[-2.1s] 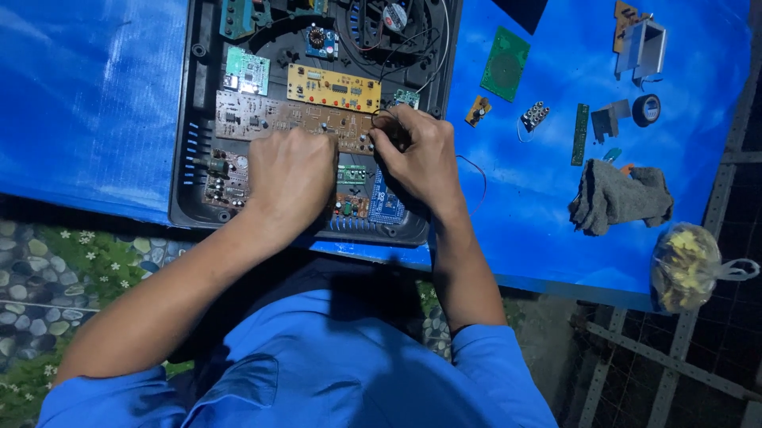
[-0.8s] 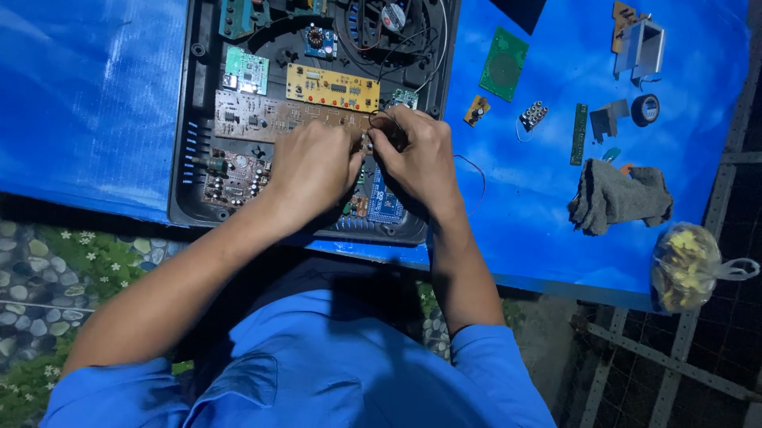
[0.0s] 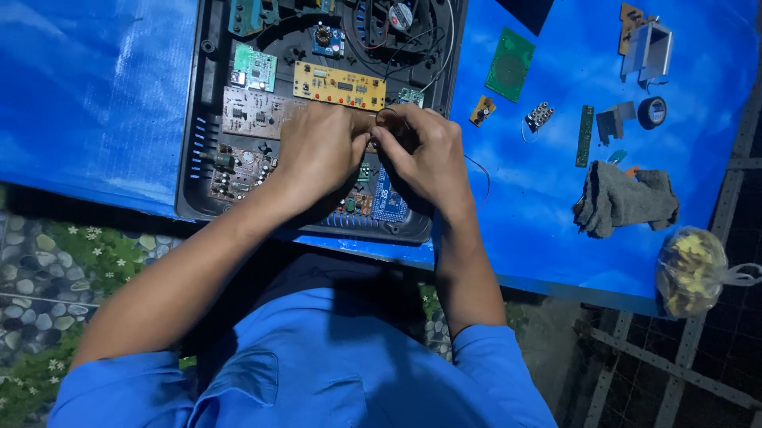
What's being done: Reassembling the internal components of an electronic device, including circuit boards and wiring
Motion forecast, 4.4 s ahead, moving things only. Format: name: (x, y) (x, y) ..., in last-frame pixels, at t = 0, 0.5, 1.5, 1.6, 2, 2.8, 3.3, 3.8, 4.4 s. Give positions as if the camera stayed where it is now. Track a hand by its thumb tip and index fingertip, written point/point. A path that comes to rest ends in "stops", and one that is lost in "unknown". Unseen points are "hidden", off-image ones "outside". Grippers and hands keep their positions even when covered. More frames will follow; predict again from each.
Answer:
thin black wire: (386, 112) (398, 126) (393, 132) (392, 133) (391, 129) (391, 128) (392, 129) (381, 124) (384, 121)
right hand: (380, 131)/(382, 120) (424, 124)/(411, 119) (417, 130)/(407, 126) (417, 130)/(407, 125) (410, 131)/(402, 127) (410, 133)/(404, 119) (410, 131)/(404, 121) (399, 133)/(388, 124) (399, 137)/(389, 131)

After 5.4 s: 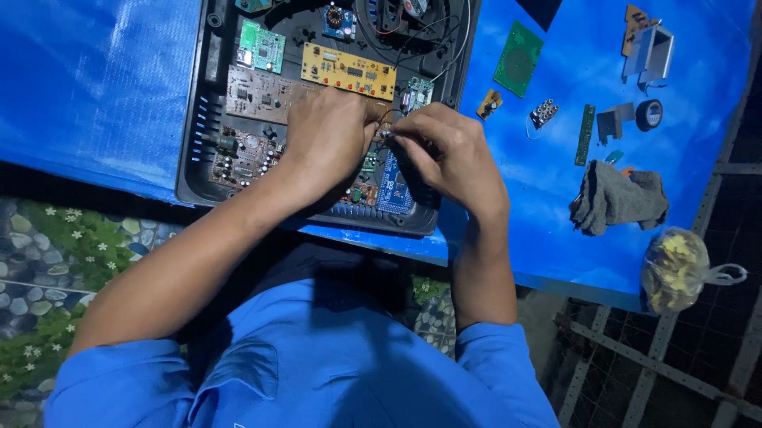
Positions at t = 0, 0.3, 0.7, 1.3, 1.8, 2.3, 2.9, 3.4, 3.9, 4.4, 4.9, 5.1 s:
thin black wire: (393, 111) (393, 110) (393, 112) (395, 111) (393, 108) (394, 121) (407, 114) (415, 145) (412, 164) (403, 192) (391, 214) (386, 229)
left hand: (377, 123)/(373, 128) (374, 124)/(370, 127) (373, 126)/(365, 127) (372, 125)/(369, 127) (375, 124)/(369, 126) (368, 123)/(367, 125) (373, 116)/(379, 85) (370, 151)/(385, 141) (361, 176)/(370, 155) (363, 207)/(371, 193) (338, 227)/(352, 216) (331, 239)/(346, 229)
right hand: (404, 132)/(391, 124) (402, 130)/(391, 125) (401, 128)/(393, 130) (402, 126)/(398, 130) (407, 122)/(392, 117) (414, 129)/(409, 120) (429, 130)/(423, 116) (449, 149)/(441, 139) (450, 172)/(443, 160) (442, 192)/(435, 179) (428, 210)/(430, 192) (423, 230)/(425, 213)

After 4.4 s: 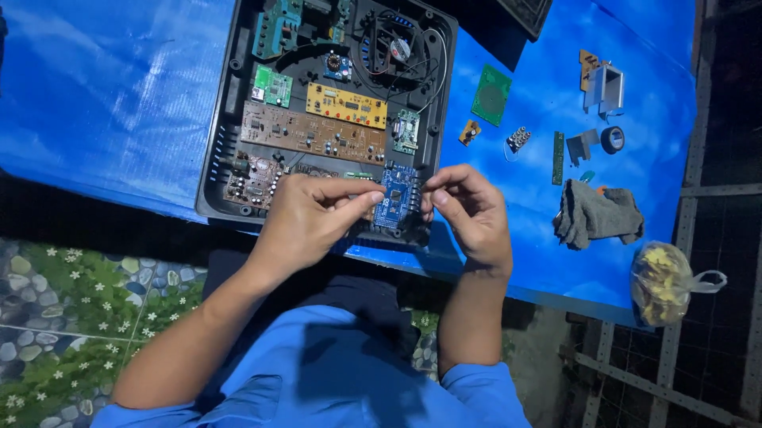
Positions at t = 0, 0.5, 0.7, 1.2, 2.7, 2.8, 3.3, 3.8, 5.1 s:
thin black wire: (406, 190) (396, 209) (393, 222) (365, 274) (363, 303) (357, 302) (371, 302) (389, 253) (405, 152)
left hand: (373, 201)/(379, 189) (352, 220)/(363, 210) (346, 230)/(359, 221) (324, 271)/(338, 265) (335, 317)/(345, 305) (329, 313)/(338, 301) (355, 326)/(371, 316) (359, 249)/(396, 234) (346, 155)/(342, 136)
right hand: (438, 191)/(431, 181) (428, 208)/(429, 191) (424, 224)/(426, 209) (390, 291)/(383, 288) (387, 302)/(376, 299) (383, 306)/(375, 303) (371, 324)/(375, 312) (396, 258)/(395, 250) (426, 154)/(425, 149)

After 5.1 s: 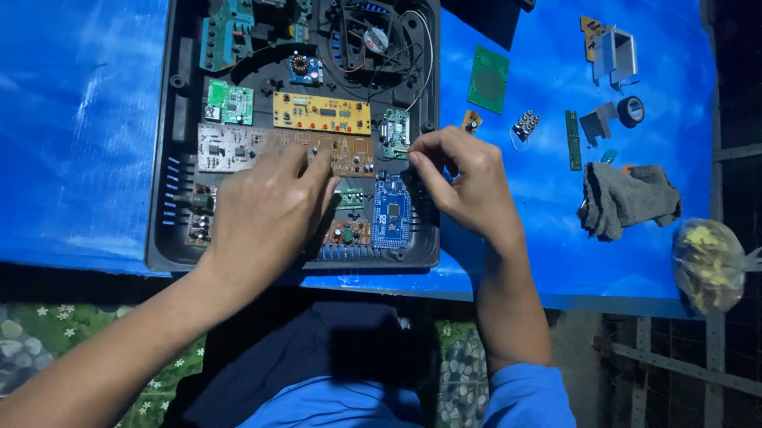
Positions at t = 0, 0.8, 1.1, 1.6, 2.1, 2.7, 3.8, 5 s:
left hand: (323, 172)/(315, 151) (338, 182)/(319, 174) (339, 182)/(319, 173) (334, 182)/(317, 170) (332, 183)/(316, 166) (332, 183)/(317, 167) (348, 167)/(340, 135) (336, 150)/(337, 154)
right hand: (418, 158)/(416, 152) (413, 151)/(411, 142) (413, 152)/(411, 142) (411, 153)/(408, 145) (412, 149)/(411, 141) (410, 146)/(408, 140) (406, 149)/(404, 142) (398, 149)/(393, 144)

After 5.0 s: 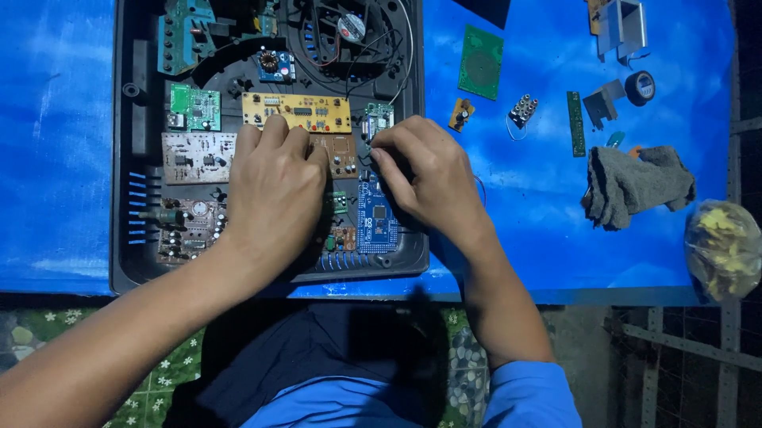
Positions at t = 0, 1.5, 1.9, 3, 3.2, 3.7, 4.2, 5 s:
thin black wire: (367, 155) (363, 160) (357, 159) (363, 146) (361, 154) (359, 153) (349, 156) (339, 179)
left hand: (313, 154)/(314, 157) (317, 152)/(313, 161) (322, 154)/(318, 154) (325, 146)/(335, 134) (343, 161)/(347, 140) (336, 158)/(348, 147) (272, 120)/(276, 106) (275, 132)/(267, 140)
right hand: (379, 149)/(374, 144) (375, 156)/(372, 155) (366, 154)/(359, 153) (385, 153)/(380, 144) (382, 157)/(375, 147) (379, 156)/(375, 149) (366, 153)/(363, 145) (354, 178)/(353, 165)

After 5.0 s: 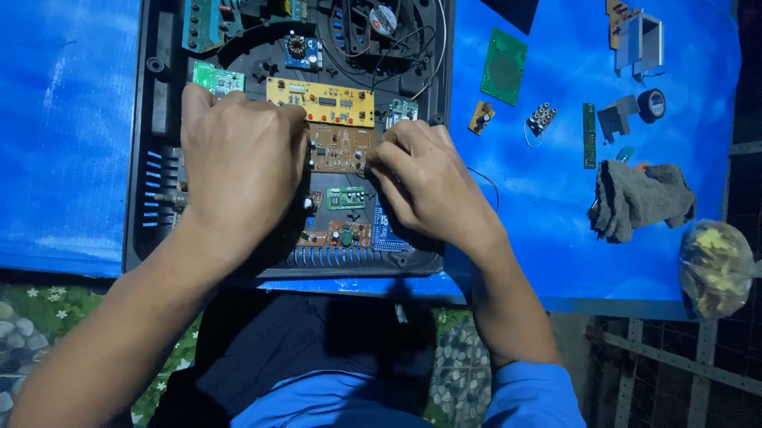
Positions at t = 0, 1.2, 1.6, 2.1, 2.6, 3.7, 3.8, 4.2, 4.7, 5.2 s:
left hand: (298, 119)/(288, 126) (297, 130)/(302, 119) (292, 130)/(300, 118) (289, 130)/(299, 119) (292, 130)/(298, 118) (282, 133)/(291, 123) (281, 132)/(292, 122) (286, 130)/(292, 121) (284, 133)/(290, 124) (345, 135)/(349, 126)

